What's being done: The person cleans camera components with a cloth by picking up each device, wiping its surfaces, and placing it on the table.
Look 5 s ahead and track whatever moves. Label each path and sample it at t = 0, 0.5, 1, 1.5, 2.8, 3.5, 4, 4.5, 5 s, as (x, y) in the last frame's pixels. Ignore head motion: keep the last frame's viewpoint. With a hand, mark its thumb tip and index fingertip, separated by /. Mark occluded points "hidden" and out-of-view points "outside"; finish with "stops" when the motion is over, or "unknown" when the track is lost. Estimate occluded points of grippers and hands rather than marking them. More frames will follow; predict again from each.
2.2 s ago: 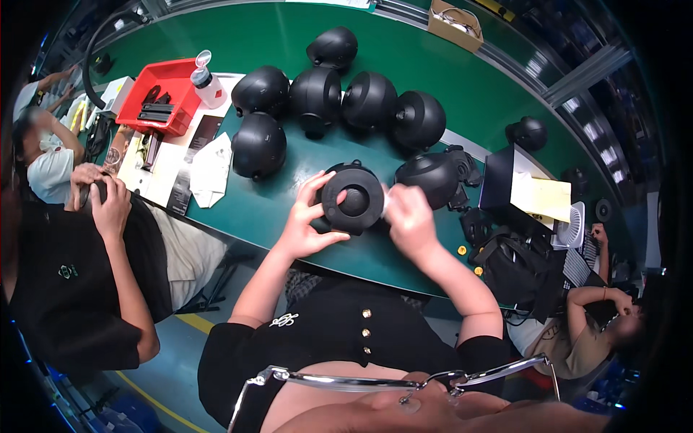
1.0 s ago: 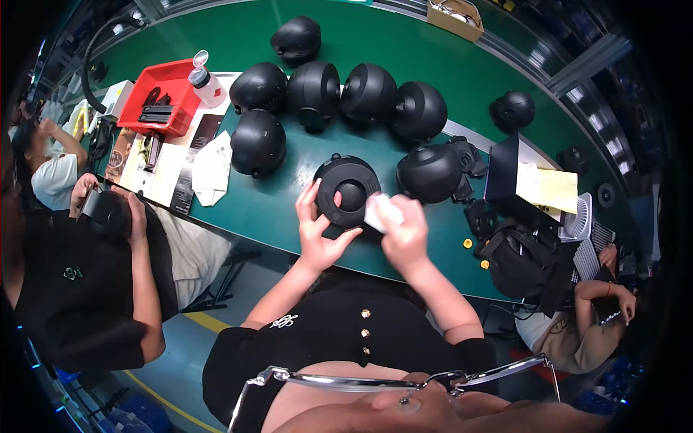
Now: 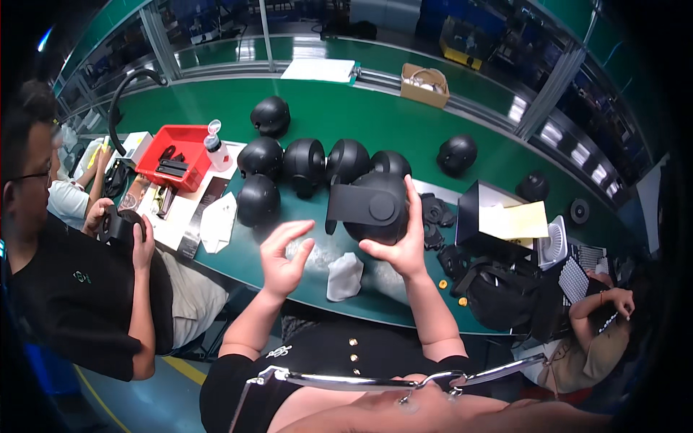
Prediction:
black spherical camera with ring stand: (371, 208) (387, 152) (439, 82) (418, 75) (282, 102) stops
black spherical camera with ring stand: (271, 116) (271, 116) (271, 116) (271, 116) (243, 83) (209, 167) (300, 211) stops
black spherical camera with ring stand: (457, 154) (457, 154) (457, 154) (457, 154) (392, 131) (410, 102) (396, 146) (383, 178) (381, 176)
left hand: (315, 244)/(313, 225) (341, 98)/(331, 68) (330, 38)/(339, 39) (322, 50)/(328, 50) (247, 94)/(239, 68) (217, 181)/(194, 136) (318, 223)/(301, 185) (323, 173)/(330, 161) (299, 285)/(285, 264)
right hand: (363, 247)/(407, 180) (381, 179)/(424, 115) (427, 80)/(436, 69) (415, 78)/(419, 72) (385, 144)/(405, 113) (404, 107)/(433, 79) (395, 159)/(405, 107) (412, 173)/(386, 136) (407, 150)/(391, 147)

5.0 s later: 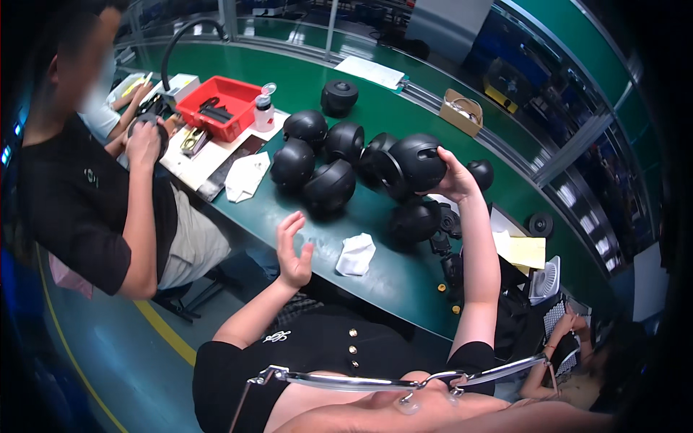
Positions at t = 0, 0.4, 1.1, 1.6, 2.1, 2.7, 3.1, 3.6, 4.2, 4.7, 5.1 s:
black spherical camera with ring stand: (413, 165) (375, 198) stops
black spherical camera with ring stand: (479, 175) (479, 175) (479, 175) (479, 175) (479, 175) (479, 175) (479, 175) (479, 175) (395, 133) (444, 128) (440, 111)
black spherical camera with ring stand: (539, 225) (539, 225) (539, 225) (539, 225) (539, 225) (539, 225) (539, 225) (539, 225) (482, 192) (482, 155) (509, 160)
left hand: (312, 244)/(305, 220) (267, 267)/(256, 249) (317, 261)/(317, 248) (389, 223)/(391, 209) (449, 232)/(449, 211) (475, 230)/(474, 211) (478, 239)/(477, 223) (444, 182)/(442, 154) (406, 144)/(387, 115) (426, 106)/(425, 114) (438, 98)/(433, 105)
right hand: (440, 150)/(424, 147) (385, 212)/(381, 162) (378, 340)/(377, 326) (453, 278)/(449, 267) (515, 266)/(511, 251) (617, 317)/(604, 303) (608, 307)/(596, 287) (553, 261)/(548, 237) (475, 189)/(501, 182) (510, 156)/(498, 160) (527, 163)/(511, 163)

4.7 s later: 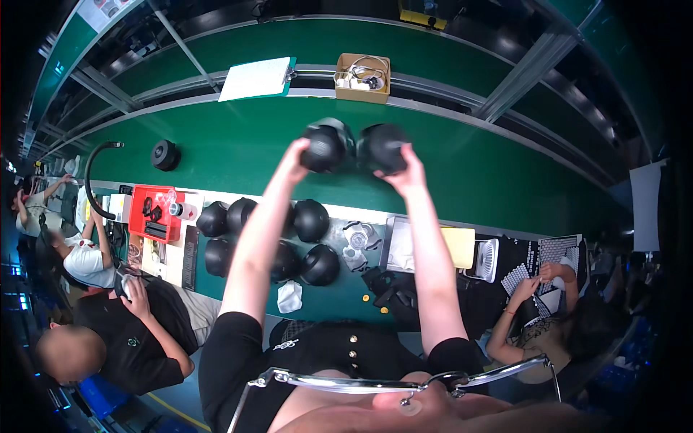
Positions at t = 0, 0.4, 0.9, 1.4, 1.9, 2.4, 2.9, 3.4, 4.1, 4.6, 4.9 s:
black spherical camera with ring stand: (326, 146) (314, 131) (314, 138) (354, 238) (352, 298) (341, 302) stops
black spherical camera with ring stand: (383, 149) (419, 144) (433, 148) (440, 184) (424, 208) (403, 217) (380, 184) (372, 182) (391, 211) (335, 203) (273, 216)
left hand: (294, 138)/(304, 134) (302, 123)/(307, 122) (302, 132)/(312, 132) (349, 248)/(340, 211) (360, 313)/(355, 288) (372, 196)/(372, 185) (341, 166)/(367, 163) (330, 169)/(358, 162) (395, 213)/(375, 172) (334, 208)/(319, 186) (285, 224)/(252, 196)
right hand: (416, 143)/(408, 142) (440, 146)/(423, 143) (449, 149)/(431, 145) (466, 181)/(447, 179) (454, 199)/(430, 196) (424, 201)/(418, 187) (413, 194)/(417, 188) (438, 205)/(445, 201) (380, 231)/(406, 191) (370, 214)/(376, 194) (305, 307)/(297, 304)

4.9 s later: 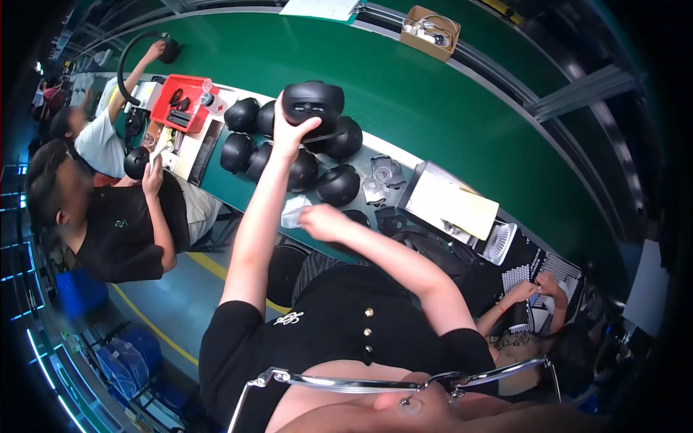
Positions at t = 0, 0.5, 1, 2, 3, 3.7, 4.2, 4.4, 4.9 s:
black spherical camera with ring stand: (312, 108) (311, 121) (373, 102) (395, 122) (379, 125) (373, 133) (375, 132) (377, 137) (374, 130)
white cleaning cloth: (296, 212) (313, 199) (375, 115) (400, 152) (392, 128) (390, 166) (422, 160) (403, 123) (398, 129)
left hand: (320, 122)/(293, 91) (323, 133)/(292, 100) (386, 118)/(366, 85) (370, 104)/(388, 137) (360, 115)/(372, 121) (336, 116)/(344, 125) (356, 121)/(363, 134) (365, 135)/(372, 145) (373, 129)/(372, 141)
right hand: (309, 223)/(301, 219) (320, 196)/(323, 195) (383, 99)/(382, 80) (431, 115)/(403, 107) (365, 139)/(367, 115) (409, 147)/(404, 142) (450, 150)/(436, 149) (381, 160)/(385, 135) (379, 154)/(384, 133)

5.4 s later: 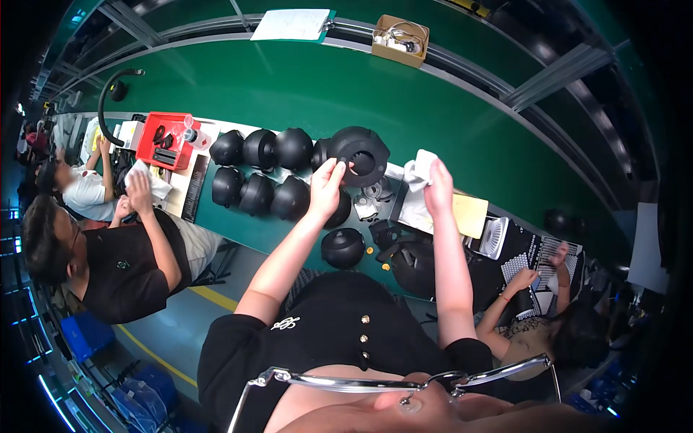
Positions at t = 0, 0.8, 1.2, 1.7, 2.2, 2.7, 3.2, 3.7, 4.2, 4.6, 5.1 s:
black spherical camera with ring stand: (357, 157) (352, 165) (351, 172) (352, 196) (343, 183) (343, 190) (351, 189) (355, 192) (351, 199) (352, 180) (354, 177)
white cleaning cloth: (420, 170) (390, 171) (395, 177) (410, 169) (378, 166) (380, 175) (358, 186) (409, 175) (400, 207) (396, 204) (378, 198)
left hand: (343, 163)/(351, 166) (337, 167)/(347, 172) (332, 169)/(338, 180) (342, 182)/(340, 195) (344, 188)/(355, 190) (344, 193)/(352, 195) (342, 194)/(350, 193) (335, 209)/(349, 207) (342, 237)/(351, 229) (317, 189)/(336, 184) (327, 187)/(342, 181)
right hand: (433, 162)/(421, 158) (385, 192)/(374, 175) (404, 189)/(384, 175) (419, 190)/(404, 175) (372, 191)/(374, 166) (365, 198)/(370, 175) (362, 201)/(359, 180) (415, 182)/(410, 162) (407, 194)/(401, 192) (413, 195)/(406, 184) (376, 216)/(366, 200)

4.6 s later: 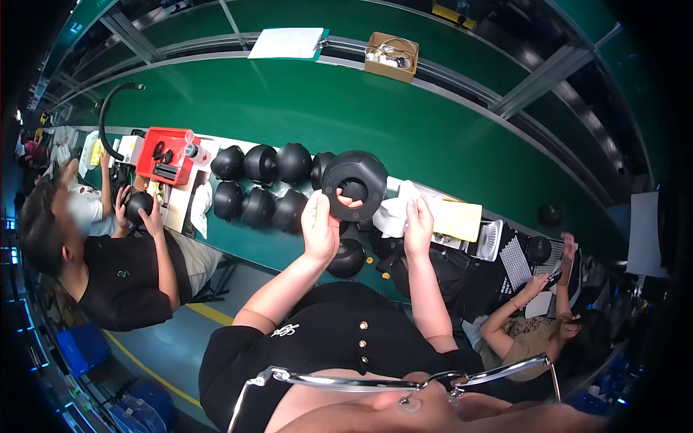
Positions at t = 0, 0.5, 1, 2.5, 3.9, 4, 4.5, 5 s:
black spherical camera with ring stand: (345, 258) (345, 258) (345, 258) (345, 258) (345, 258) (345, 258) (367, 246) (378, 205)
black spherical camera with ring stand: (354, 185) (354, 183) (354, 182) (382, 205) (314, 108) stops
black spherical camera with ring stand: hidden hidden hidden hidden (336, 205) (337, 208) (340, 225) (340, 225)
white cleaning cloth: (394, 211) (377, 204) (355, 218) (414, 179) (361, 219) (373, 228) (396, 240) (400, 214)
left hand: (320, 197)/(337, 191) (329, 195)/(342, 190) (331, 185)/(345, 182) (379, 242)/(358, 168) (339, 210)/(340, 194) (338, 247)/(349, 222) (358, 260)/(372, 221) (357, 209)/(354, 177)
right hand: (410, 202)/(403, 192) (376, 223)/(366, 207) (370, 224)/(362, 215) (423, 194)/(413, 170) (347, 232)/(359, 215) (367, 232)/(372, 227) (385, 248)/(399, 229) (396, 206)/(391, 192)

